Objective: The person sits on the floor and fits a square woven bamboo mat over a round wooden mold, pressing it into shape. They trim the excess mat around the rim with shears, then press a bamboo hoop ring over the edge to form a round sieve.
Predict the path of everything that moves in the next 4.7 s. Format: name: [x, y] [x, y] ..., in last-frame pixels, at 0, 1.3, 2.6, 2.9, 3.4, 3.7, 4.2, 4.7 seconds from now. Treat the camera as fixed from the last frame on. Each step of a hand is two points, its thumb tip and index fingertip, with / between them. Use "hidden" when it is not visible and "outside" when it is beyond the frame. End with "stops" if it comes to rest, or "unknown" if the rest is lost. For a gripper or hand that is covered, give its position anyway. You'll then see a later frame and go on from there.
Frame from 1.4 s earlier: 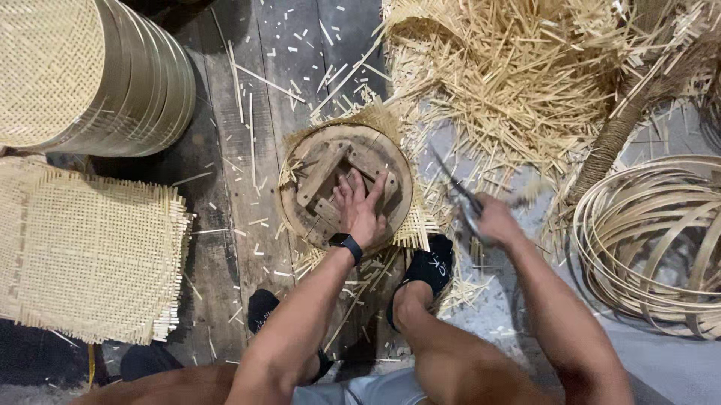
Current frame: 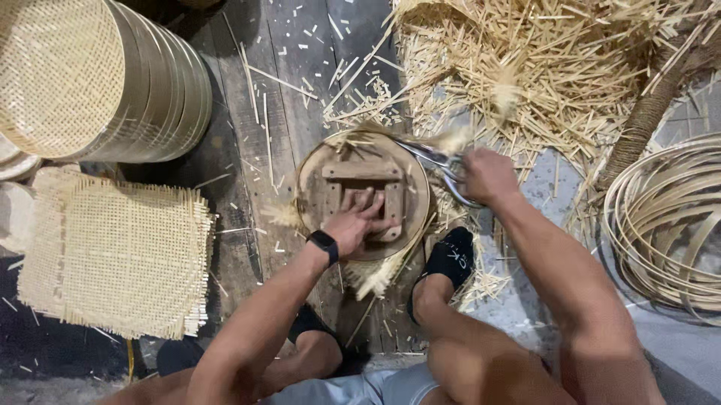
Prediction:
metal shears: [439, 164] [450, 175] [424, 169] [429, 174] [443, 174] [438, 168] [436, 173] [444, 167]
left hand: [371, 232]/[401, 209] [410, 210]/[364, 163] [407, 208]/[366, 180] [400, 231]/[373, 186] [384, 247]/[385, 196] [374, 245]/[388, 204] [380, 225]/[362, 175] [391, 236]/[375, 176]
right hand: [456, 177]/[465, 163] [447, 190]/[472, 182] [438, 177]/[453, 177] [447, 181]/[454, 166] [451, 166]/[461, 167] [451, 173]/[462, 171] [453, 170]/[467, 169] [445, 178]/[461, 168]

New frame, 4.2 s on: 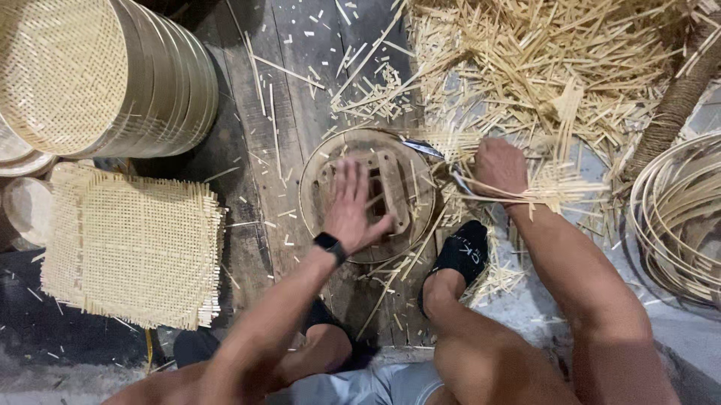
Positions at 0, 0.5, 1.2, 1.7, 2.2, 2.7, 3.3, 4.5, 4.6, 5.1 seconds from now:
round wooden mold: [367, 196] [366, 197] [360, 199] [364, 204] [363, 203] [364, 200] [375, 170] [385, 188] [375, 181] [375, 181]
metal shears: [448, 164] [457, 157] [488, 215] [522, 142] [507, 159] stops
round woven bamboo sieve: [367, 196] [365, 197] [360, 199] [365, 201] [363, 203] [364, 200] [375, 170] [307, 141] [313, 148] [356, 169]
left hand: [391, 218]/[372, 167] [402, 229]/[385, 168] [397, 231]/[389, 169] [383, 131]/[376, 120] [397, 142]/[386, 138] [321, 158]/[314, 163] [350, 228]/[345, 226] [210, 121]/[233, 132] [221, 121]/[239, 132] [382, 170]/[366, 149]
right hand: [466, 161]/[481, 159] [458, 168]/[475, 158] [488, 230]/[506, 234] [508, 164]/[528, 163] [419, 191]/[427, 199] [428, 214]/[434, 208] [435, 192]/[442, 194] [433, 183]/[410, 177] [426, 186]/[402, 183] [455, 221]/[449, 219]

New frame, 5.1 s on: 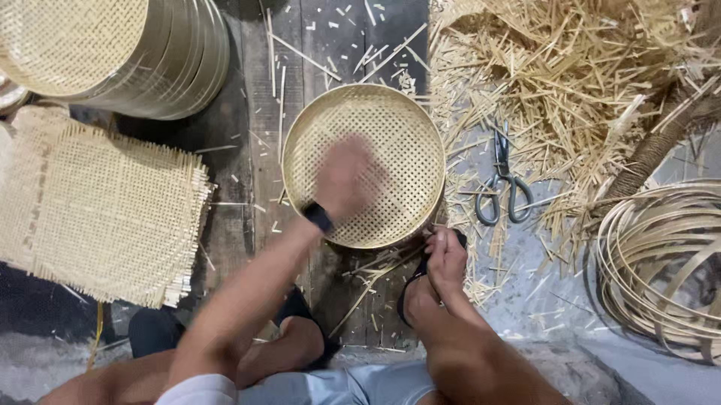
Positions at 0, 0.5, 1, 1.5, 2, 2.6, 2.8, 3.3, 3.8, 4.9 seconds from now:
round woven bamboo sieve: [363, 165] [299, 57] [62, 16] [64, 17] [74, 34] [74, 34] [74, 34] [86, 18] [115, 30] hidden
square woven bamboo mat: [118, 216] [118, 216] [118, 216] [118, 216] [118, 216] [118, 216] [118, 216] [118, 216] [118, 216] [99, 228]
left hand: [383, 171]/[371, 148] [266, 152]/[276, 136] [144, 75]/[140, 46] [159, 81]/[103, 32] [217, 223]/[160, 201] [147, 133]/[76, 90] [127, 127]/outside [152, 106]/outside [156, 106]/[25, 67] [95, 239]/[88, 245]
right hand: [441, 232]/[434, 229] [443, 225]/[437, 227] [444, 227]/[440, 229] [444, 225]/[441, 226] [443, 222]/[439, 222] [445, 221]/[443, 223] [428, 190]/[426, 176] outside outside [473, 234]/[465, 241]

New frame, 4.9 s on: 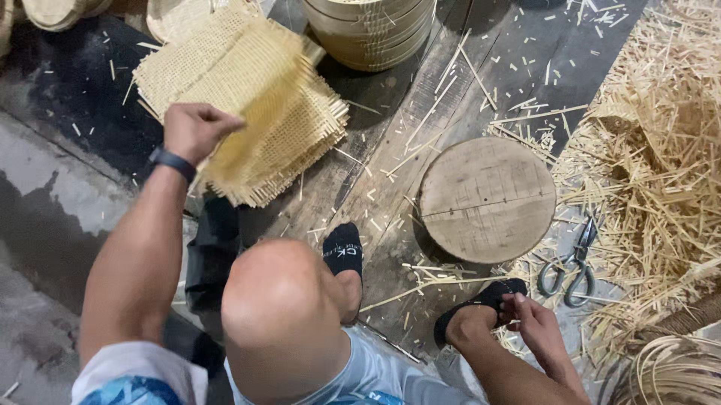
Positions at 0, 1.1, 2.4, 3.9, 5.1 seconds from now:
square woven bamboo mat: [250, 113] [483, 197] [476, 195] [490, 201] [490, 201]
bamboo hoop ring: hidden hidden hidden outside [493, 198]
left hand: [233, 119]/[223, 121] [419, 175]/[407, 159] [395, 183]/[381, 178] [432, 128]/[431, 113] [436, 96]/[427, 124]
right hand: [520, 296]/[505, 300] [521, 247]/[523, 242] [484, 242]/[510, 219] outside [664, 225]/[606, 232]

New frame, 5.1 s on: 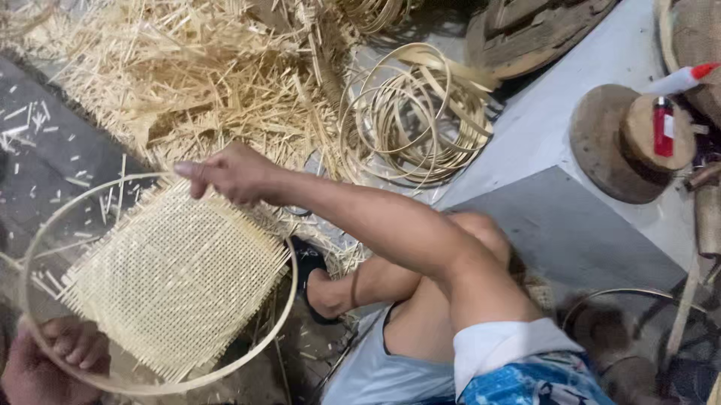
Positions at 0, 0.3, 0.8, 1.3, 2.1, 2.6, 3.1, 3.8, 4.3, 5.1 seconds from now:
square woven bamboo mat: [178, 279] [178, 279] [178, 279] [178, 279] [178, 279] [178, 279] [178, 279] [180, 263] [179, 261] [201, 265]
bamboo hoop ring: [160, 283] [176, 269] [182, 252] [179, 254] [171, 264] [200, 263] [200, 262] [193, 265] [197, 264] [209, 267]
left hand: [29, 326]/[59, 340] [45, 312]/[58, 342] [81, 299]/[110, 303] [85, 311]/[104, 329] [86, 339]/[105, 320] [156, 317]/[146, 319] [160, 313]/[154, 317] [147, 249]/[122, 241] [148, 226]/[152, 222] [140, 232]/[149, 246]
right hand: [188, 170]/[205, 199] [215, 168]/[228, 190] [218, 160]/[231, 184] [239, 155]/[267, 178] [234, 199]/[231, 193] [247, 210]/[239, 201] [240, 207]/[243, 201] [240, 319]/[206, 275] [196, 266]/[176, 255] [201, 195]/[227, 208]

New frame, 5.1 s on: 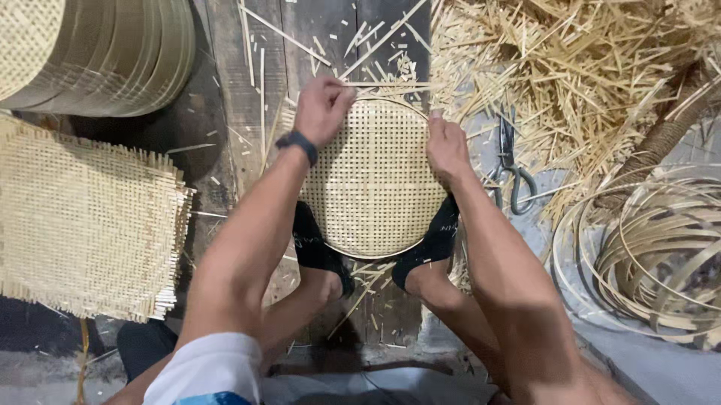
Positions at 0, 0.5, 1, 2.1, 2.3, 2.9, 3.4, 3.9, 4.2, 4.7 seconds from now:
metal shears: [508, 166] [508, 166] [508, 166] [508, 166] [508, 166] [501, 200] [475, 178] [464, 176] [469, 178] [452, 157]
left hand: [357, 86]/[346, 99] [274, 89]/[284, 101] [282, 135]/[288, 144] [319, 177]/[311, 182] [314, 177]/[281, 161] [408, 202]/[399, 156] [396, 205]/[413, 161] [393, 218]/[418, 177] [380, 229]/[411, 189] [415, 196]/[383, 160]
right hand: [434, 104]/[432, 132] [468, 109]/[476, 118] [468, 197]/[476, 181] [433, 186]/[439, 182] [460, 174]/[466, 169] [481, 210]/[500, 212] [465, 181]/[494, 170] [463, 188]/[482, 182] [462, 180]/[490, 162] [460, 170]/[485, 174]

